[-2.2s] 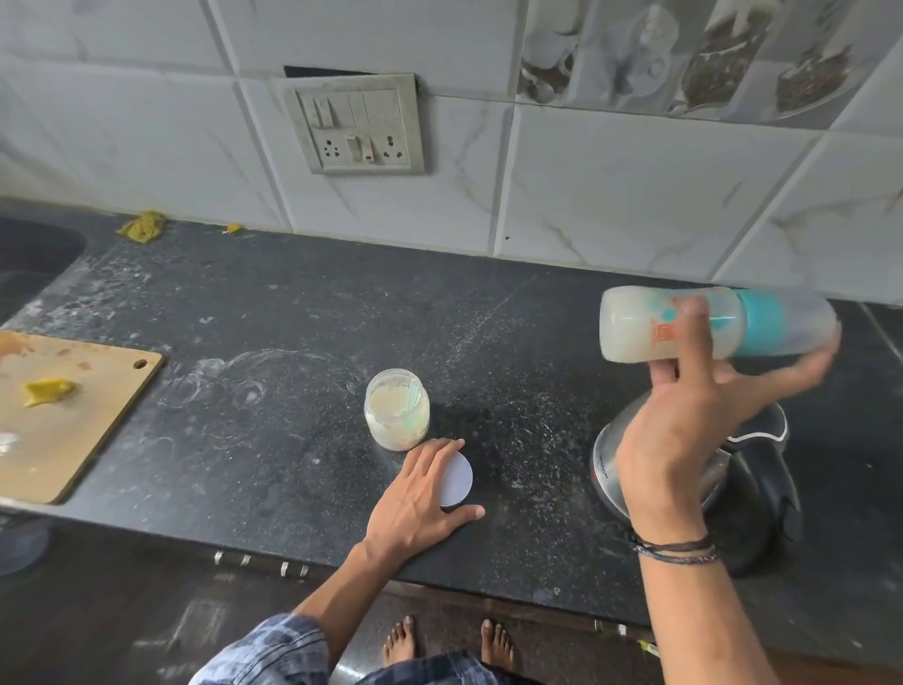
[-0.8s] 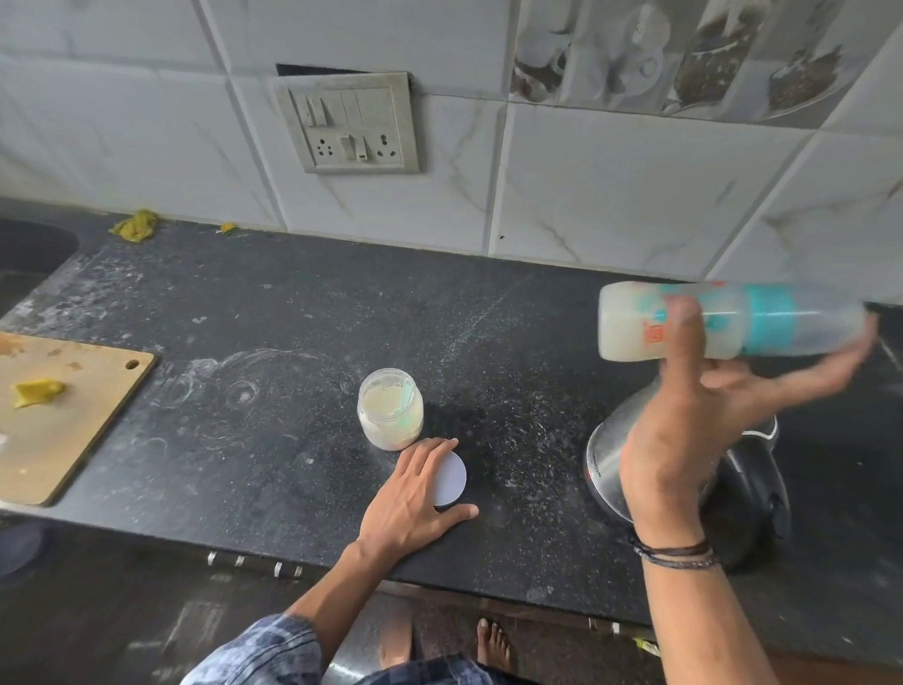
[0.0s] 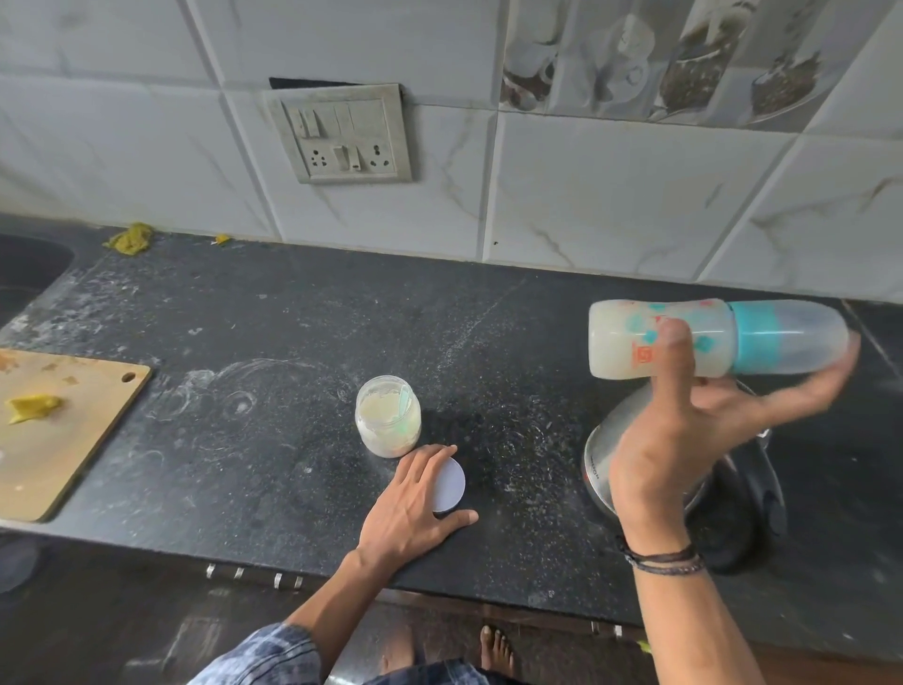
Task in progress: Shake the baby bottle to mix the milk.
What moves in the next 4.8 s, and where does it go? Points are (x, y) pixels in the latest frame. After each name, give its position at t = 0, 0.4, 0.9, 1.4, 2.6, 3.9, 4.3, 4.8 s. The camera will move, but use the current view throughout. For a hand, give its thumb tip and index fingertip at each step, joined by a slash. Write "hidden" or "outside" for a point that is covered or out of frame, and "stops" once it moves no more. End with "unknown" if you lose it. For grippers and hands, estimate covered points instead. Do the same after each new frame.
baby bottle with teal collar: (717, 338) (610, 348) (672, 342) (687, 347) (638, 344) (574, 387) (557, 384) (585, 374)
right hand: (654, 325)/(810, 334) (573, 347)/(700, 313) (612, 337)/(761, 315) (615, 344)/(780, 326) (591, 342)/(728, 305) (547, 385)/(646, 321) (531, 386)/(630, 310) (556, 370)/(665, 310)

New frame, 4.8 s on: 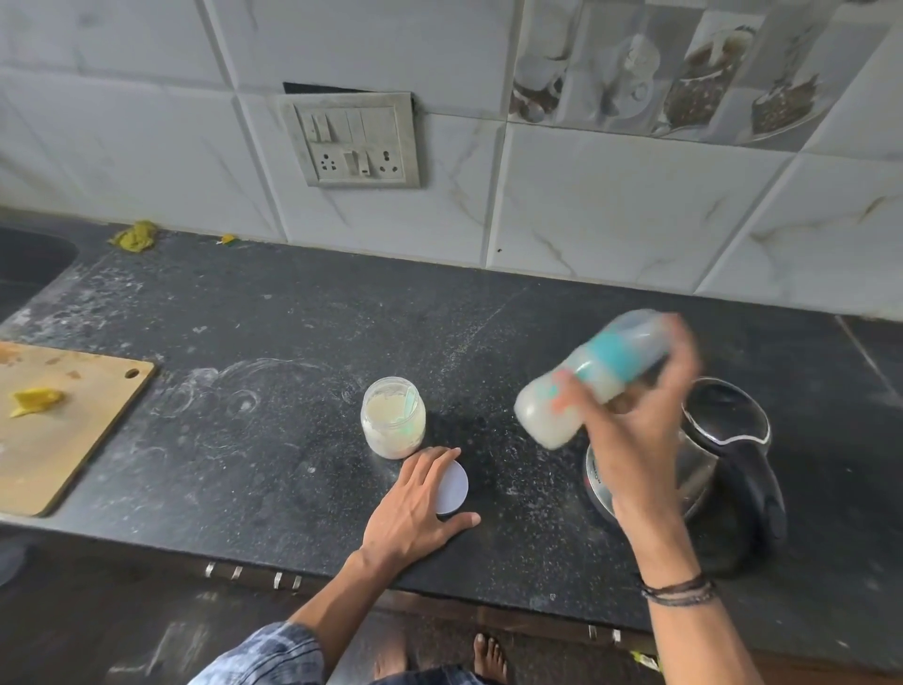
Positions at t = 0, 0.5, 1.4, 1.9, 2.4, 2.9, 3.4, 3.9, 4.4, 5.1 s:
baby bottle with teal collar: (594, 377) (626, 352) (715, 320) (605, 356) (615, 353) (673, 333) (604, 348) (651, 335) (626, 343) (598, 352)
right hand: (565, 373)/(673, 317) (590, 351)/(711, 293) (660, 309)/(796, 296) (572, 350)/(670, 288) (584, 345)/(674, 291) (637, 317)/(740, 303) (583, 336)/(681, 283) (620, 323)/(728, 296) (593, 332)/(693, 308) (576, 342)/(671, 303)

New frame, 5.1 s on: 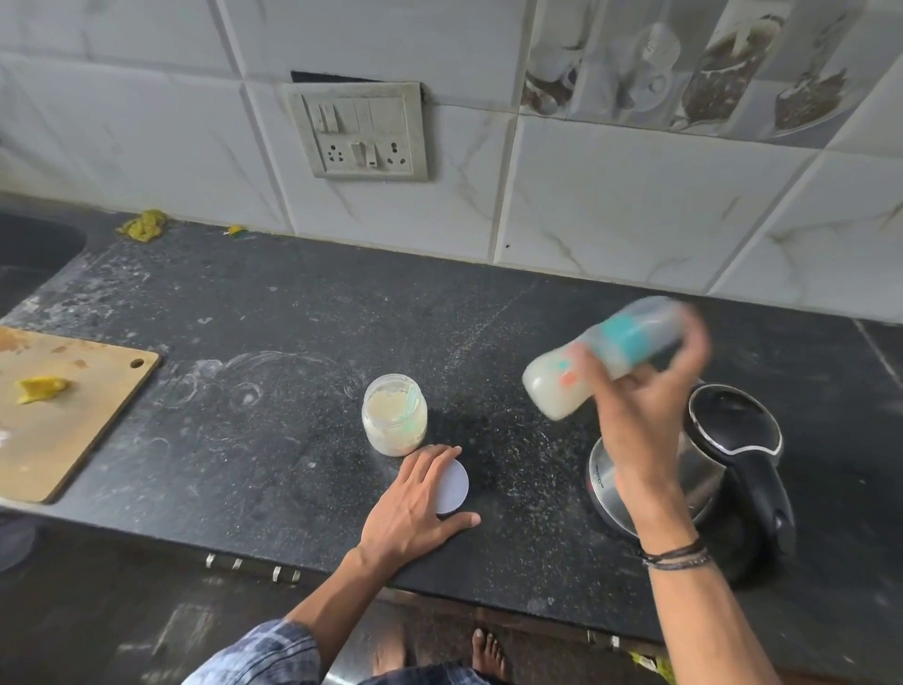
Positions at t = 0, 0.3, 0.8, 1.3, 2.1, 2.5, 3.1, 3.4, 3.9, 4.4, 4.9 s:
baby bottle with teal collar: (604, 356) (626, 347) (641, 352) (627, 351) (608, 355) (688, 340) (601, 354) (599, 353) (677, 344) (594, 358) (682, 350)
right hand: (582, 345)/(682, 307) (596, 338)/(701, 308) (612, 339)/(717, 317) (601, 340)/(712, 312) (578, 356)/(687, 300) (643, 336)/(780, 311) (578, 354)/(681, 294) (582, 343)/(689, 304) (630, 333)/(754, 318) (574, 350)/(677, 305) (640, 337)/(759, 330)

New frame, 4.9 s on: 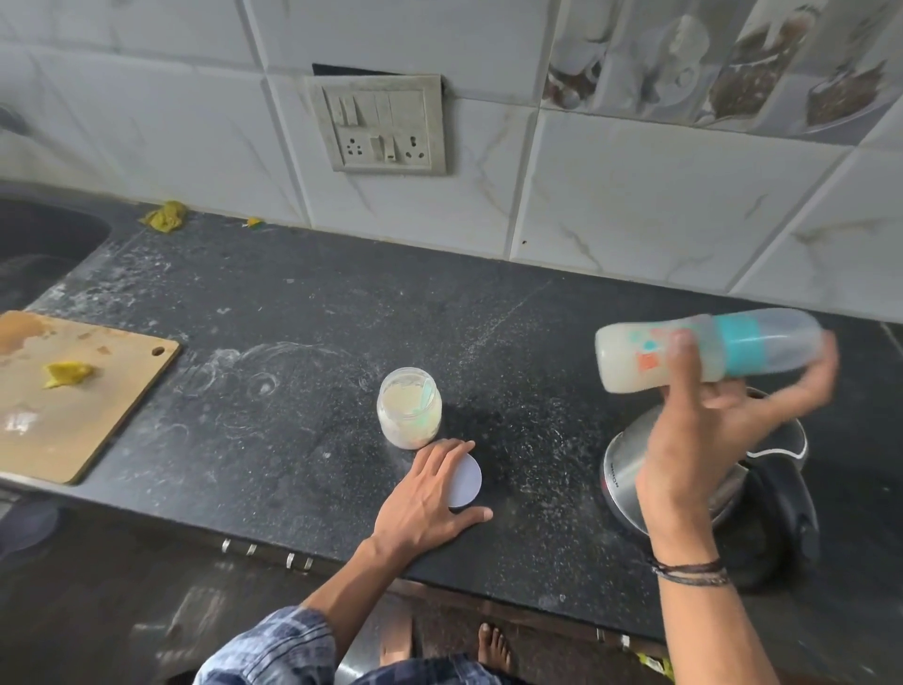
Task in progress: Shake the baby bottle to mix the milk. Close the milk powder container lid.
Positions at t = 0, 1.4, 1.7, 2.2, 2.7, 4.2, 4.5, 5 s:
baby bottle with teal collar: (707, 349) (693, 342) (713, 338) (651, 354) (705, 338) (548, 413) (540, 426) (536, 435)
right hand: (664, 335)/(788, 330) (656, 327)/(773, 311) (672, 322)/(791, 314) (625, 344)/(726, 313) (663, 321)/(778, 307) (521, 427)/(589, 361) (516, 443)/(571, 378) (508, 456)/(574, 398)

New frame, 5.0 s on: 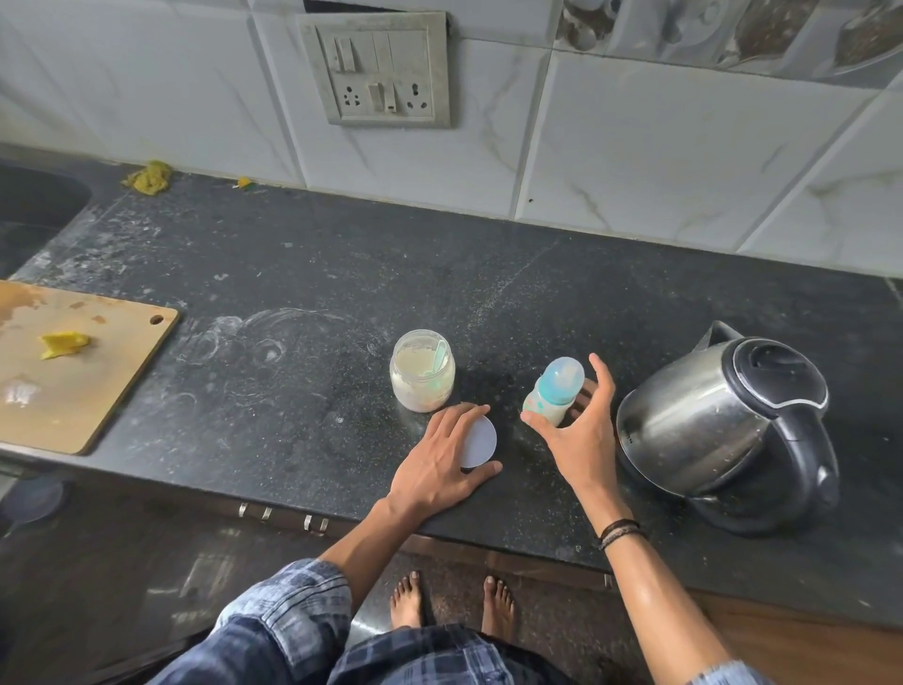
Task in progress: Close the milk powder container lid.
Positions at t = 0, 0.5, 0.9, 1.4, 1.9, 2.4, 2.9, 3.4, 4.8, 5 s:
round pale lavender lid: (476, 441) (445, 441) (445, 442) (467, 388) (433, 345) (419, 351) stops
left hand: (501, 462)/(484, 405) (470, 446)/(452, 398) (457, 427)/(444, 390) (420, 398)/(414, 380) (426, 395)/(390, 342) (435, 394)/(409, 338) stops
right hand: (523, 416)/(590, 357) (463, 483)/(481, 428) (433, 476)/(458, 408) (447, 416)/(469, 350) (419, 372)/(417, 308) (411, 377)/(404, 320) (385, 371)/(424, 324) (409, 378)/(409, 317) (397, 373)/(414, 316) (397, 370)/(416, 304)

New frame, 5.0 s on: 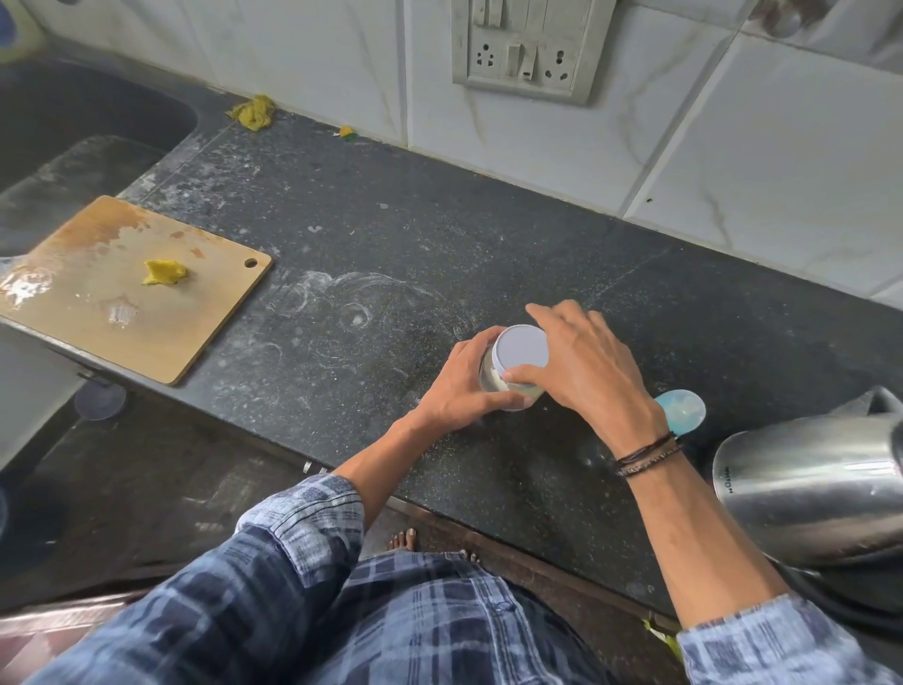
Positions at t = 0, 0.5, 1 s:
right hand: (500, 368)/(530, 300) (505, 382)/(521, 322) (498, 374)/(528, 324)

